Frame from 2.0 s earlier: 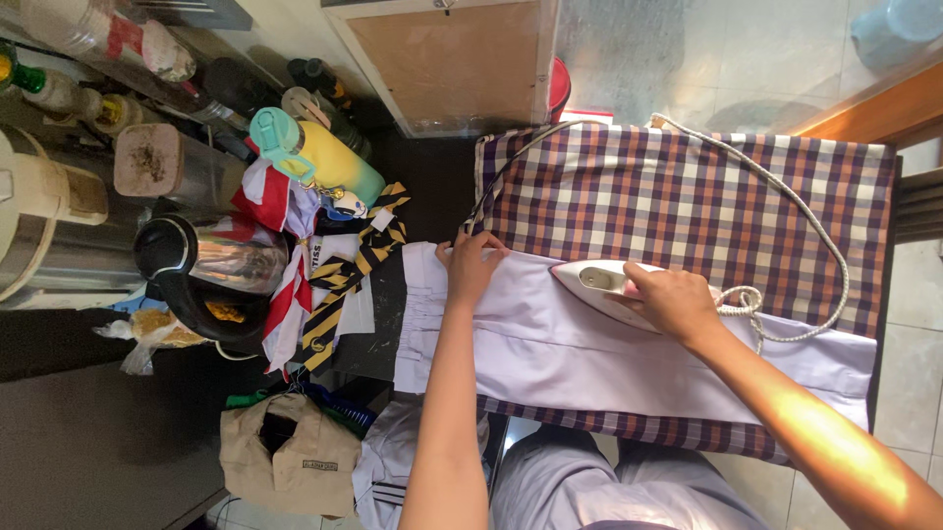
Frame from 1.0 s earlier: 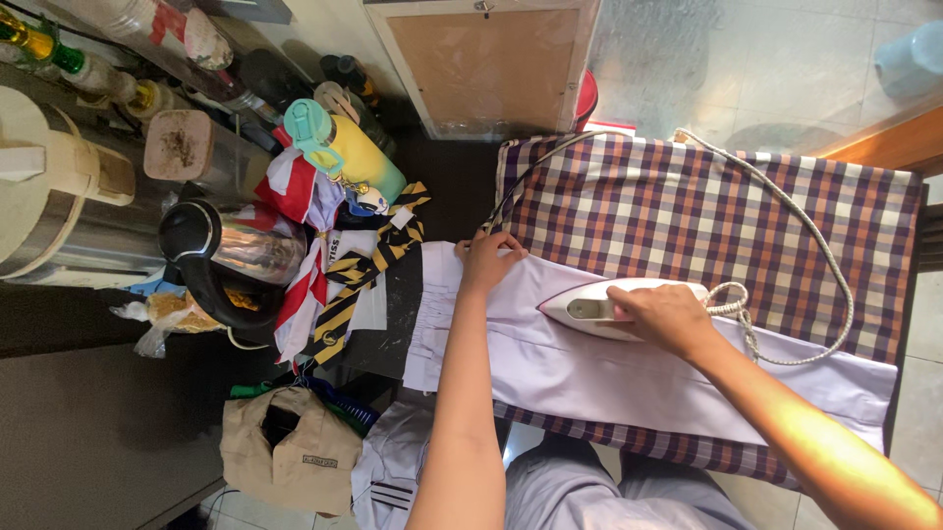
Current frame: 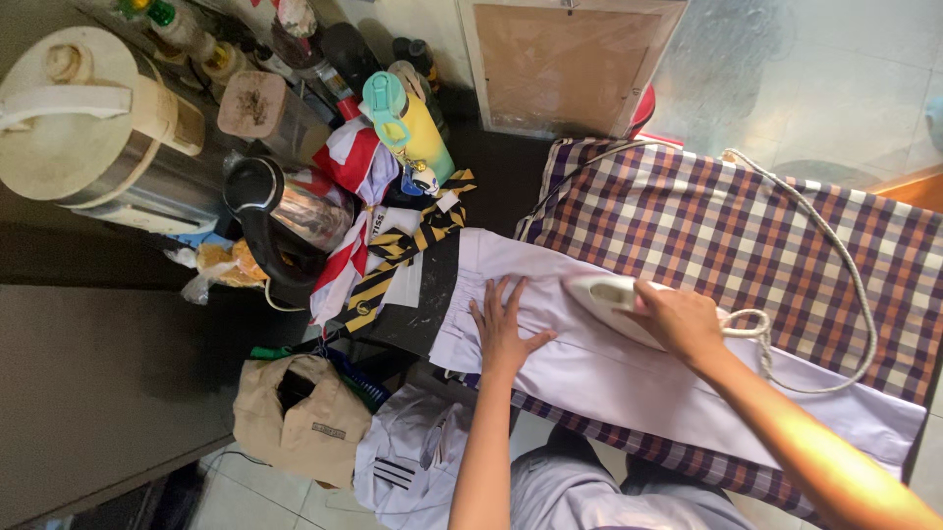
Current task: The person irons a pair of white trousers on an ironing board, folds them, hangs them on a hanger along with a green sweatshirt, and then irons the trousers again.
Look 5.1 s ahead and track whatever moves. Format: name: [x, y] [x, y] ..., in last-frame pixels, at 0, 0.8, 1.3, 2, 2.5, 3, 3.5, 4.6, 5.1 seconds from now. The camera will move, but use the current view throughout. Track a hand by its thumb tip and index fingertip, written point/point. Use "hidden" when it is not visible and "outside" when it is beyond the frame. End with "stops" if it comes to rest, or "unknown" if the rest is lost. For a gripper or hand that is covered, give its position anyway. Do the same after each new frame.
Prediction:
pink and white iron: [637, 311] [615, 311] [635, 327] [634, 303] [704, 343] [772, 384] [663, 408] [616, 405] [759, 445]
left hand: [557, 339]/[521, 279] [554, 344]/[512, 279] [525, 307]/[512, 280] [524, 313]/[512, 285] [523, 329]/[518, 303] [533, 398]/[516, 387] [534, 376]/[530, 385] [513, 380]/[510, 383] [521, 392]/[500, 391]
right hand: [623, 308]/[646, 300] [599, 318]/[625, 301] [622, 332]/[638, 310] [614, 296]/[639, 285] [696, 345]/[707, 322] [791, 392]/[779, 366] [638, 408]/[656, 393] [597, 409]/[613, 390] [755, 453]/[764, 437]

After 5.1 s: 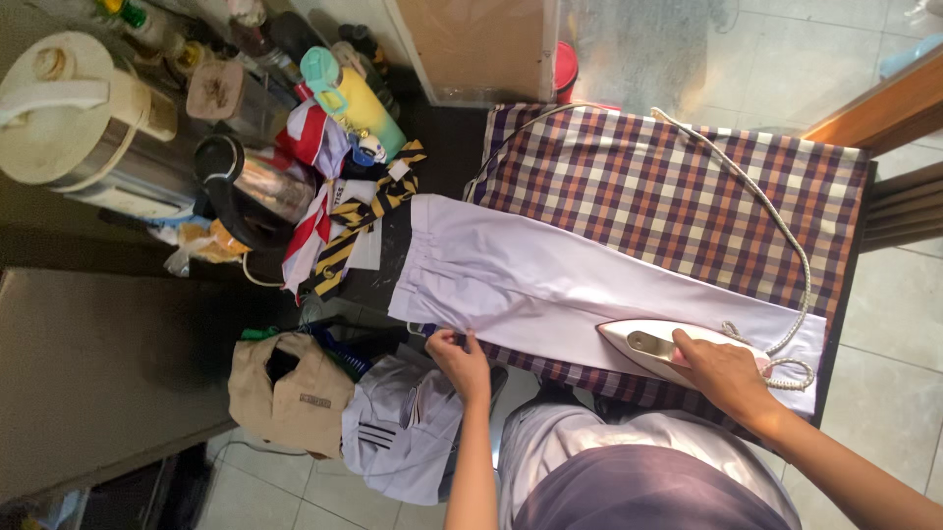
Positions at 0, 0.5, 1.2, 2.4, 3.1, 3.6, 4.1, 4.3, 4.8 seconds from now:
pink and white iron: [675, 353] [594, 316] [723, 355] [685, 233] [674, 169] stops
left hand: [471, 333]/[452, 334] [532, 339]/[510, 307] [557, 338]/[540, 301] [581, 349]/[584, 311] [596, 339]/[592, 304] [580, 361]/[568, 334] [458, 422]/[443, 414] [435, 437]/[427, 429] [419, 415]/[416, 409]
right hand: [672, 361]/[680, 347] [586, 313]/[594, 306] [723, 364]/[726, 341] [680, 227]/[692, 217] [692, 312]/[679, 274] [761, 317]/[769, 278] [623, 324]/[616, 292] [544, 320]/[529, 293] [427, 338]/[410, 319]

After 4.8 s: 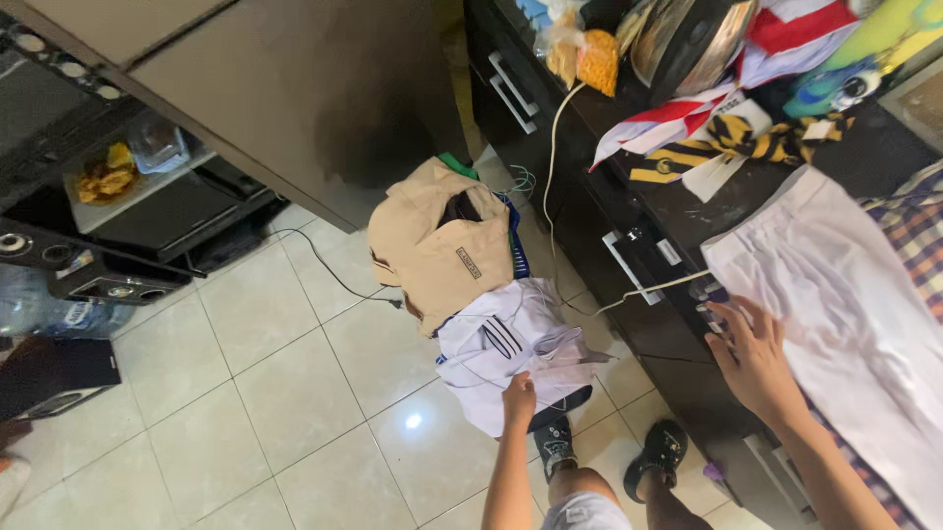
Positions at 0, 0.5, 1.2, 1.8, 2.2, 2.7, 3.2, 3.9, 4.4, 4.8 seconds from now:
white trousers: [855, 331] [855, 331] [855, 331] [855, 331] [855, 331] [836, 444] [785, 387] [800, 380] [744, 341] [710, 328]
silver wire hanger: [508, 346] [529, 313] [521, 298] [886, 377] outside outside outside outside outside outside
left hand: [531, 374]/[527, 365] [545, 342]/[537, 325] [520, 320]/[525, 317] [850, 409]/[875, 399] outside outside outside outside [867, 308]/[906, 295] [763, 265]/[790, 250]
right hand: [711, 339]/[715, 307] [708, 353]/[710, 318] [739, 372]/[742, 336] outside outside outside outside outside outside outside

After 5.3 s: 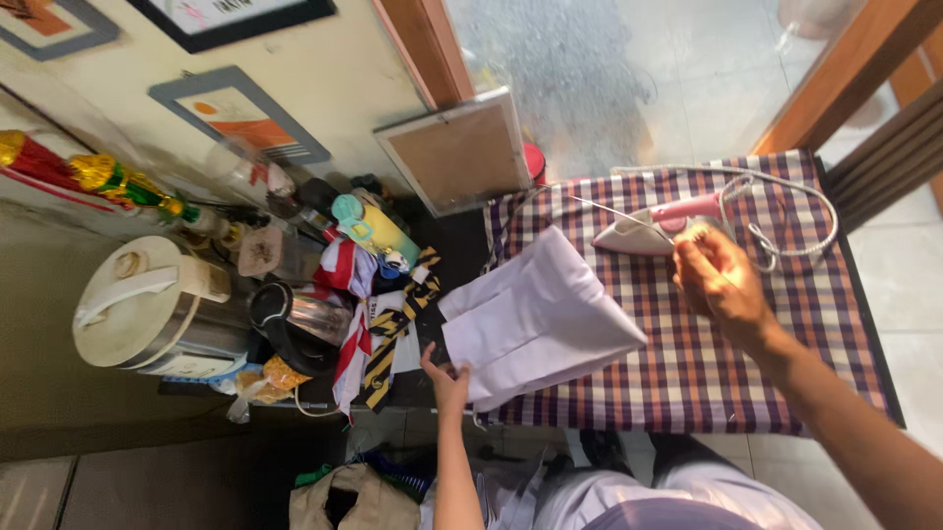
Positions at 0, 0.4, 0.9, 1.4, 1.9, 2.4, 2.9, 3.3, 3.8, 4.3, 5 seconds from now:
white trousers: [538, 321] [568, 275] [706, 242] outside outside hidden hidden hidden hidden hidden hidden
silver wire hanger: [663, 250] [604, 185] outside outside hidden hidden hidden hidden hidden hidden hidden
left hand: [465, 369]/[432, 347] [481, 298]/[433, 268] [711, 160]/[717, 127] outside outside unknown
right hand: [687, 240]/[683, 252] [626, 151]/[621, 149] outside unknown

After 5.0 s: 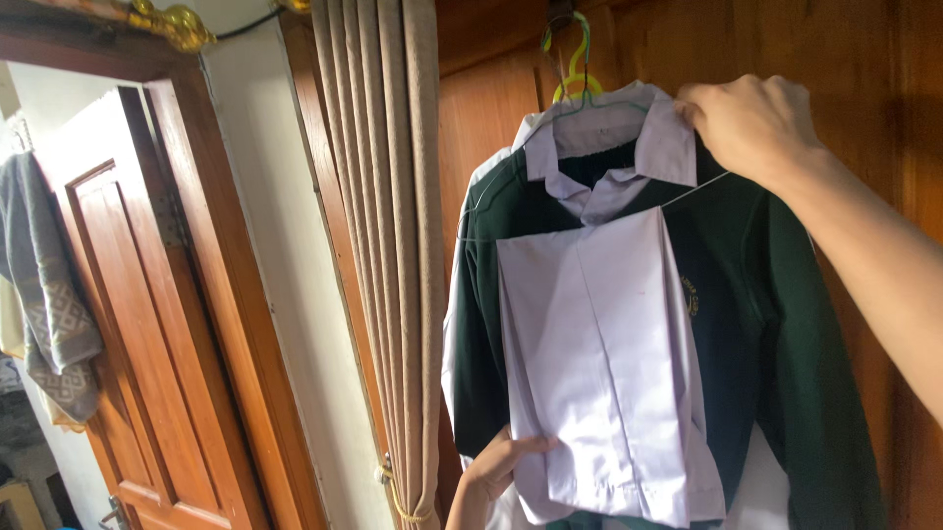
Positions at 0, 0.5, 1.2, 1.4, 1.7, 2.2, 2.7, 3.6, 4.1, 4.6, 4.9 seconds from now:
white trousers: [604, 368] [605, 363] [616, 381] [623, 375] [631, 365] [630, 375] [646, 409] [591, 378] [591, 399] [696, 429] [737, 382]
silver wire hanger: [589, 155] [581, 156] [618, 194] [662, 229] stops
green collared sweatshirt on teal hanger: [648, 324] [648, 324] [648, 324] [648, 324] [648, 324] [648, 324] [648, 324] [740, 418] [746, 432] [804, 337] [804, 337]
left hand: [554, 445]/[541, 426] [540, 430]/[535, 413] [559, 479]/[536, 475] [556, 484]/[547, 477] [554, 482]/[553, 485] [549, 484]/[523, 453] [741, 525]/[784, 471] [628, 507]/[648, 474] [635, 517]/[652, 490] [727, 431]/[737, 398] [653, 188]/[647, 146]
right hand: [684, 107]/[684, 105] [681, 108]/[687, 105] [717, 202]/[738, 182] [706, 348]/[741, 334] [680, 463]/[715, 440] [695, 529]/[743, 486] outside outside outside outside [933, 94]/[923, 60]

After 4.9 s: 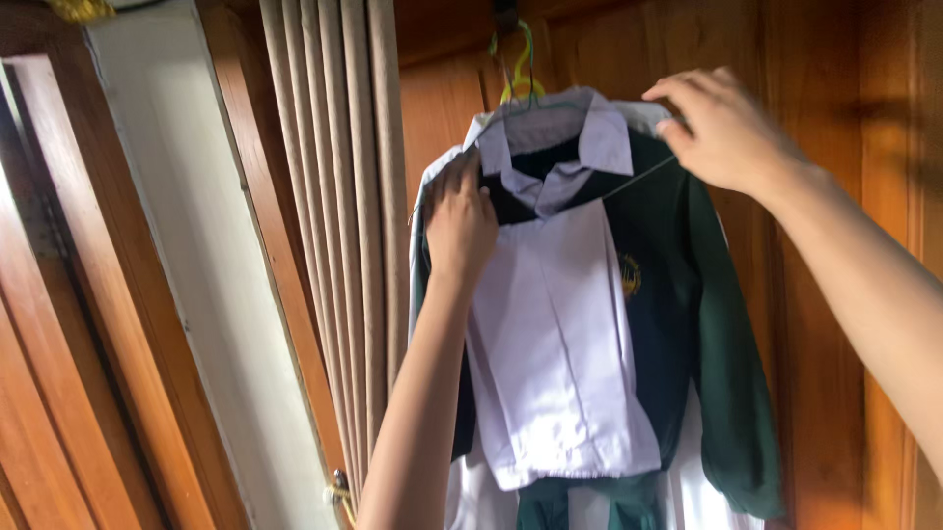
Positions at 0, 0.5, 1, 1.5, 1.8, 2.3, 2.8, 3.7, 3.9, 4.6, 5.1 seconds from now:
white trousers: [557, 350] [567, 347] [552, 363] [535, 379] [539, 377] [504, 353] [499, 305] [562, 408] [562, 408] hidden hidden
silver wire hanger: [545, 155] [551, 144] [534, 159] [556, 195] [542, 179] [493, 150] [465, 115] hidden hidden hidden hidden
green collared sweatshirt on teal hanger: [597, 302] [597, 302] [597, 302] [606, 291] [635, 245] [706, 268] [776, 291] outside outside outside hidden
left hand: [484, 190]/[474, 153] [463, 166]/[459, 158] [430, 161]/[447, 177] [443, 181]/[460, 195] [428, 174]/[448, 191] [383, 158]/[408, 170] [368, 118]/[392, 138] outside outside unknown
right hand: [662, 117]/[656, 91] [646, 98]/[640, 101] [649, 45]/[618, 71] [592, 104]/[615, 84] [626, 18]/[646, 7] unknown

